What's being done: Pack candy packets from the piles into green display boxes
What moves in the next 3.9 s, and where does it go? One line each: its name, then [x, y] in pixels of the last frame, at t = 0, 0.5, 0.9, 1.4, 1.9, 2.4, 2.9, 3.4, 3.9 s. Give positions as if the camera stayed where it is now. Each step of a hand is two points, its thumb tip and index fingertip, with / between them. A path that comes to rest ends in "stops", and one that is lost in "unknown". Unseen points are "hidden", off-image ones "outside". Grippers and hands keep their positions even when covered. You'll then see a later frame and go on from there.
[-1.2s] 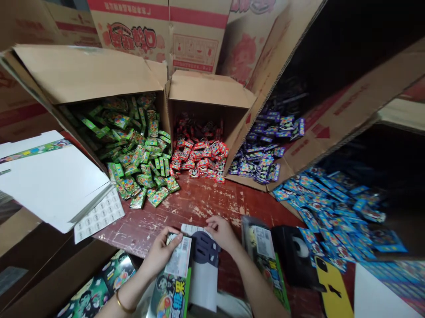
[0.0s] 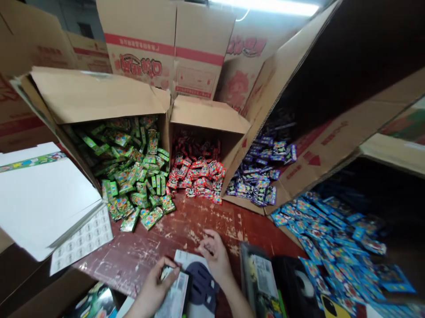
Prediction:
green display box: [173, 302] outside outside [196, 261] [194, 284] outside outside outside outside
left hand: [181, 265]/[177, 268] [188, 285]/[178, 268] [191, 288]/[179, 269] unknown
right hand: [202, 244]/[207, 229] [186, 268]/[190, 242] [185, 274]/[188, 246] [232, 241]/[235, 226] [216, 277]/[237, 254] [221, 294]/[234, 277] [214, 284]/[226, 259] [220, 287]/[220, 270] [207, 279]/[210, 280]

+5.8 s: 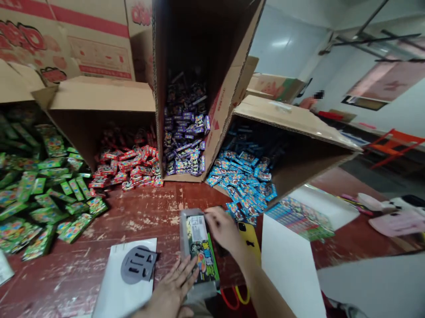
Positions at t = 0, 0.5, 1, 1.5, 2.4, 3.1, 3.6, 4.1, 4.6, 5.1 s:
green display box: [201, 250] [205, 248] [183, 261] [164, 279] [150, 243] [155, 249] [147, 254] [140, 259] [132, 264] [134, 273]
blue candy packet: hidden hidden hidden hidden hidden hidden [235, 205] [221, 208] [167, 203] [163, 223]
left hand: [191, 313]/[201, 271] [194, 277]/[197, 251] [176, 253]/[185, 249] [158, 256]/[160, 264] [147, 209]/[150, 206] [142, 229]/[146, 230] unknown

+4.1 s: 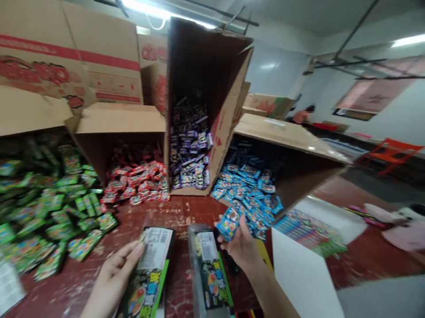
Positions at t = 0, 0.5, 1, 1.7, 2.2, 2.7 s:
green display box: [147, 279] [137, 286] [137, 297] [146, 275] hidden hidden
blue candy packet: [229, 222] [178, 217] [173, 238] hidden hidden hidden
purple candy packet: hidden hidden hidden hidden [199, 175] [191, 209]
right hand: [237, 216]/[222, 220] [183, 203]/[171, 202] [173, 232]/[171, 224] [150, 262]/[158, 256] [198, 176]/[195, 167] [191, 203]/[191, 202]

